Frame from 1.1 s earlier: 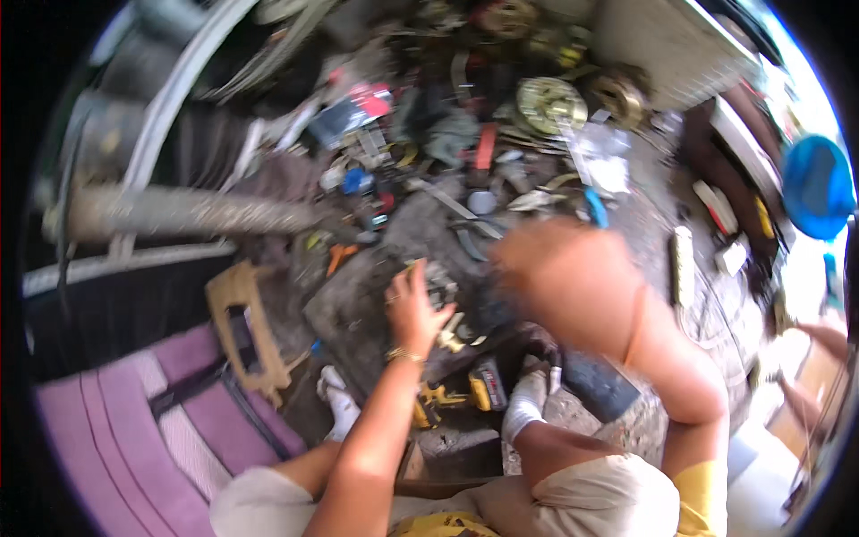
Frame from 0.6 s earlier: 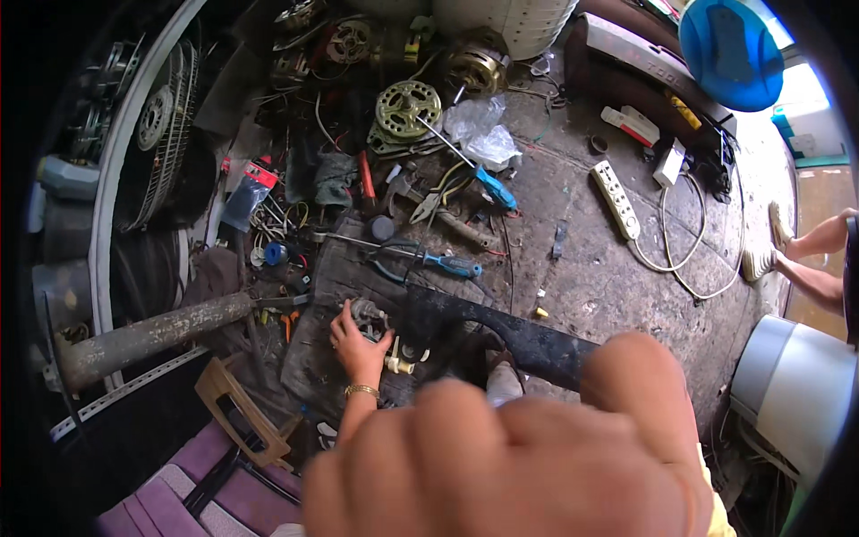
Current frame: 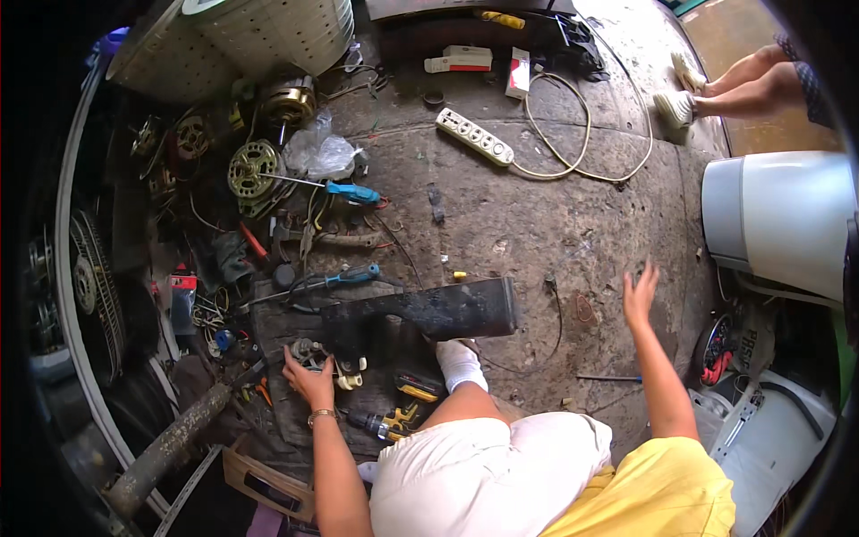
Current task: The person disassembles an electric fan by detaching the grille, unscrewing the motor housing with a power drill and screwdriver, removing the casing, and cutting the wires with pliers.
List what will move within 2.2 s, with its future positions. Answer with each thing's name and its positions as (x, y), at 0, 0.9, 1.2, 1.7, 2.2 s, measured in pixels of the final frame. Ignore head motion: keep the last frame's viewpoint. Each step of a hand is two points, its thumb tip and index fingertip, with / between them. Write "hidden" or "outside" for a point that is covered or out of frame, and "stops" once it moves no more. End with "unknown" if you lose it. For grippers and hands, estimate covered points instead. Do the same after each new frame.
long blue-handled screwdriver: (615, 379) (567, 344) (550, 332) (484, 198) (480, 222)
right hand: (624, 276)/(646, 261) (609, 357)/(610, 349) (592, 331)/(593, 335) (504, 304)/(504, 289) (444, 262)/(442, 250)

